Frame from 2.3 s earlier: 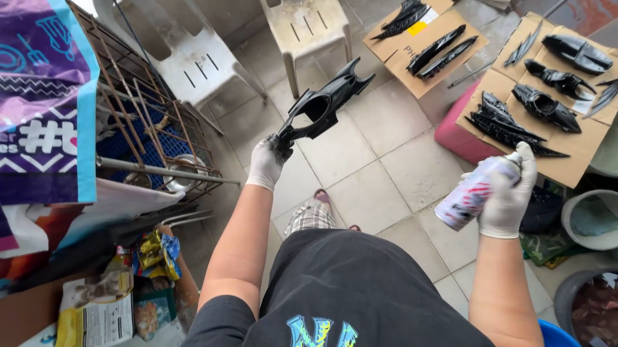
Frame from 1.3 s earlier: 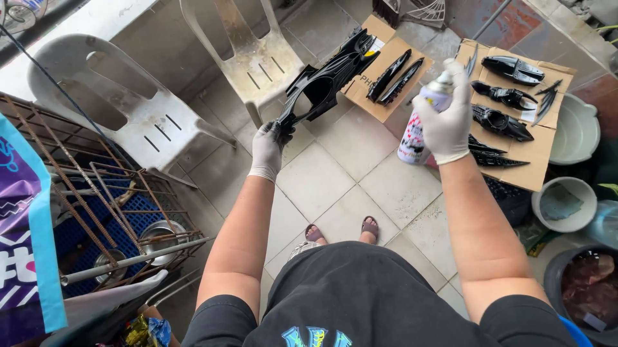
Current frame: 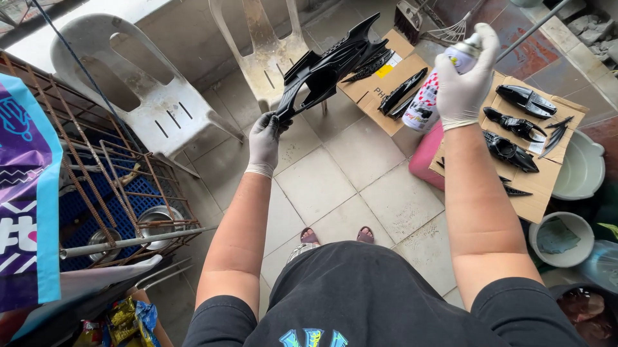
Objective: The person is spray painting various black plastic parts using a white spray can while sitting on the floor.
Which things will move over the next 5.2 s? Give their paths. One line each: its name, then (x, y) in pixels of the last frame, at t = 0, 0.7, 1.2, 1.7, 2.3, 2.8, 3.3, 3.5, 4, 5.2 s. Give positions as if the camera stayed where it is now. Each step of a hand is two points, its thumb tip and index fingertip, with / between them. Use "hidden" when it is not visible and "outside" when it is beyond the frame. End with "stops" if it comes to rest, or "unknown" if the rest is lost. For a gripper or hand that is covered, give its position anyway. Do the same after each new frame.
black plastic body shell with oval opening: (323, 72) (331, 72) (334, 74) (335, 76) (332, 75) (336, 75) (344, 74) (343, 76) (350, 79) (349, 77)
white spray paint can: (435, 89) (393, 119) (366, 155) (402, 110) (412, 100) (388, 113) (343, 155) (398, 110) (379, 129) (389, 104)
left hand: (276, 116)/(279, 114) (284, 113)/(287, 111) (286, 115)/(291, 111) (288, 118)/(292, 114) (289, 121)/(293, 116) (292, 122)/(296, 116) (298, 120)/(304, 115) (298, 122)/(303, 116) (303, 123)/(307, 117) (311, 118)/(317, 113)
right hand: (442, 61)/(470, 29) (385, 97)/(395, 73) (353, 134)/(361, 99) (400, 82)/(419, 54) (415, 73)/(434, 54) (379, 90)/(395, 64) (322, 140)/(329, 104) (388, 87)/(402, 62) (368, 112)/(378, 79) (377, 81)/(394, 49)

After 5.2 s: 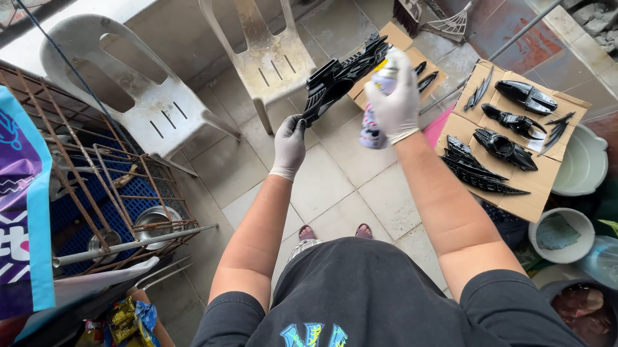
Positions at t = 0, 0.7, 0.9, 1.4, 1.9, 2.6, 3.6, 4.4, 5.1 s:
black plastic body shell with oval opening: (340, 79) (326, 93) (326, 97) (333, 91) (334, 87) (338, 90) (337, 93) stops
white spray paint can: (380, 108) (390, 132) (409, 113) (370, 155) (361, 180) (353, 184) (377, 185) (373, 194) (417, 145)
left hand: (302, 121)/(308, 117) (294, 127)/(297, 126) (298, 135)/(297, 132) (302, 130)/(303, 129) (302, 129)/(305, 127) (306, 128)/(310, 128) (303, 136)/(308, 137) (301, 145)/(304, 137) (296, 132)/(300, 129)
right hand: (367, 85)/(383, 52) (377, 112)/(391, 81) (401, 91)/(419, 63) (348, 145)/(353, 117) (338, 168)/(340, 135) (330, 171)/(335, 136) (356, 169)/(367, 136) (356, 178)/(354, 144) (410, 122)/(433, 93)

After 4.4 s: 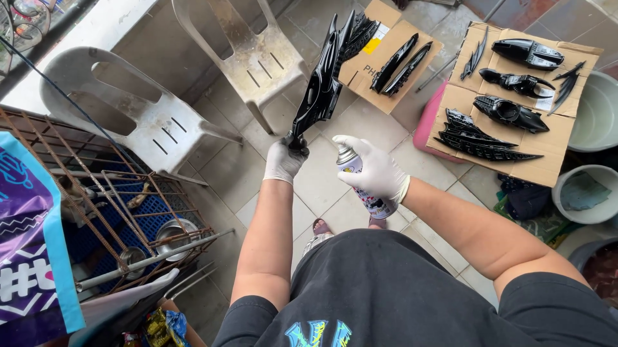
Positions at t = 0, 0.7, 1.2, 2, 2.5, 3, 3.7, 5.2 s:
black plastic body shell with oval opening: (321, 83) (321, 86) (314, 115) (314, 109) (318, 108) (311, 126) (304, 130) (308, 135)
white spray paint can: (364, 183) (405, 126) (402, 130) (384, 125) (367, 138) (380, 145) (422, 175) (400, 137)
left hand: (293, 142)/(295, 134) (286, 130)/(289, 126) (289, 147)/(291, 139) (292, 142)/(294, 133) (286, 132)/(290, 130) (291, 148)/(292, 146) (258, 169)/(260, 168) (264, 181)/(266, 179)
right hand: (344, 169)/(338, 135) (393, 103)/(413, 69) (392, 110)/(408, 85) (371, 106)/(389, 77) (347, 122)/(357, 85) (362, 129)/(373, 96) (408, 157)/(425, 128) (377, 126)/(376, 96)

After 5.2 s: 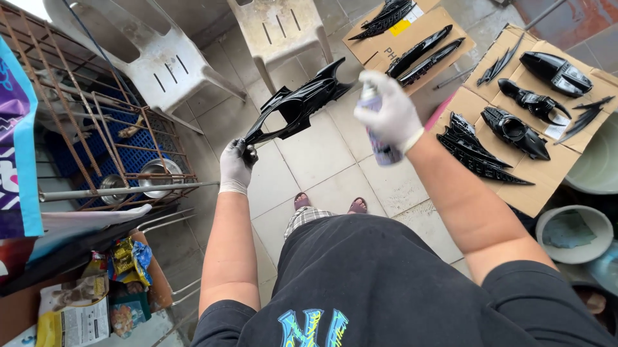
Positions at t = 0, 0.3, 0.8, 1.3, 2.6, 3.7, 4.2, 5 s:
black plastic body shell with oval opening: (297, 104) (296, 101) (298, 103) (284, 84) (280, 69) (285, 57) (289, 54) (269, 83)
white spray paint can: (380, 127) (402, 174) (398, 171) (372, 164) (294, 100) (302, 85) (296, 63) (361, 219)
left hand: (242, 140)/(245, 139) (243, 136)/(247, 136) (242, 133)/(246, 132) (228, 129)/(231, 126) (228, 86)/(222, 87) (227, 68)/(227, 67) (227, 65)/(225, 67) (239, 109)/(236, 106)
right hand: (359, 110)/(365, 78) (383, 157)/(397, 122) (385, 152)/(402, 121) (370, 141)/(395, 119) (296, 85)/(310, 32) (287, 69)/(310, 12) (284, 39)/outside (365, 196)/(395, 183)

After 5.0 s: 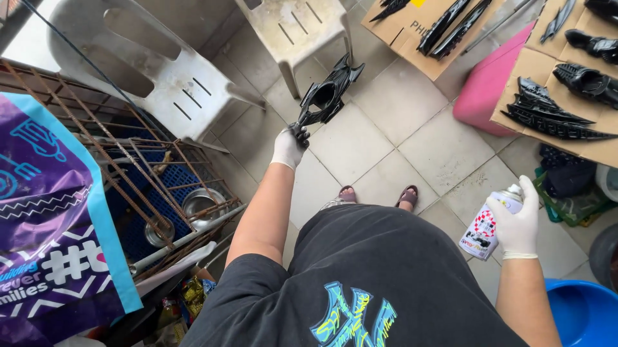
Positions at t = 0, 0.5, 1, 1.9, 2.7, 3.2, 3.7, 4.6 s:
black plastic body shell with oval opening: (327, 94) (325, 119) (326, 130) outside outside outside outside outside
white spray paint can: (491, 224) (481, 200) (499, 201) (516, 93) (524, 33) (516, 63) (453, 85) (437, 74)
left hand: (299, 129)/(296, 126) (306, 142)/(306, 140) (307, 159)/(307, 158) (388, 25)/(389, 17) outside outside (387, 47)/(385, 50) (386, 45)/(392, 38)
right hand: (492, 199)/(522, 178) (479, 178)/(507, 151) (485, 182)/(512, 155) (511, 73)/(553, 46) (523, 11)/outside (506, 42)/(541, 16) (444, 76)/(460, 62) (432, 68)/(449, 61)

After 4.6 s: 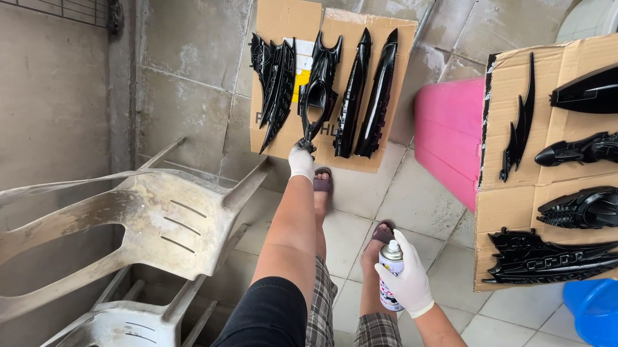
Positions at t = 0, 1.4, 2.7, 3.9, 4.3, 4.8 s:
white spray paint can: (391, 278) outside (336, 198) (310, 222) (292, 133) (300, 193)
left hand: (305, 150)/(307, 137) (268, 325)/(270, 322) (328, 326)/(334, 322) (311, 321)/(321, 314) (305, 320)/(315, 318) (295, 316)/(304, 316)
right hand: (380, 266)/(396, 231) outside (325, 180)/(329, 158) (294, 212)/(292, 189) (276, 124)/(270, 99) (282, 180)/(285, 170)

